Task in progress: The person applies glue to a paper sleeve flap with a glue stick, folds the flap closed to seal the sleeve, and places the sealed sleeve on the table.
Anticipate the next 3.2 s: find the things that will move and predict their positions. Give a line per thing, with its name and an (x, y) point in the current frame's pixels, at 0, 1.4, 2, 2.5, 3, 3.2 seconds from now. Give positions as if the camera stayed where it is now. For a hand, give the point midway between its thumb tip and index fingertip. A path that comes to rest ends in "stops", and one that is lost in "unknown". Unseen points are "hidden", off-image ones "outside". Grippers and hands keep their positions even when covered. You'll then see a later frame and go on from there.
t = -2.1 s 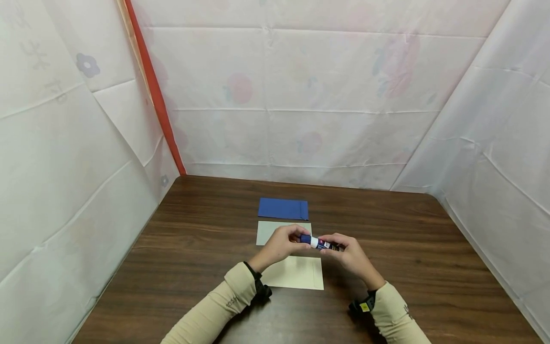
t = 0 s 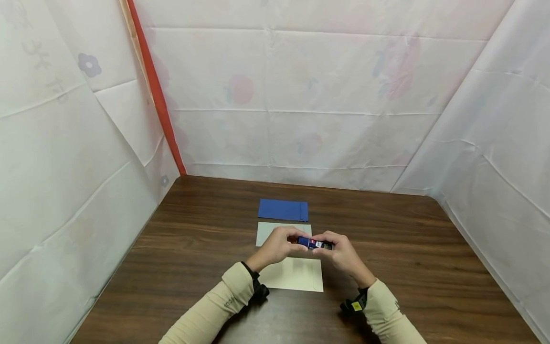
glue stick: (321, 245) (319, 247) (322, 246) (326, 244) (333, 239) (337, 236)
blue glue stick cap: (303, 242) (302, 244) (305, 243) (309, 241) (316, 234) (321, 231)
right hand: (303, 246) (302, 250) (304, 249) (309, 247) (317, 241) (322, 239)

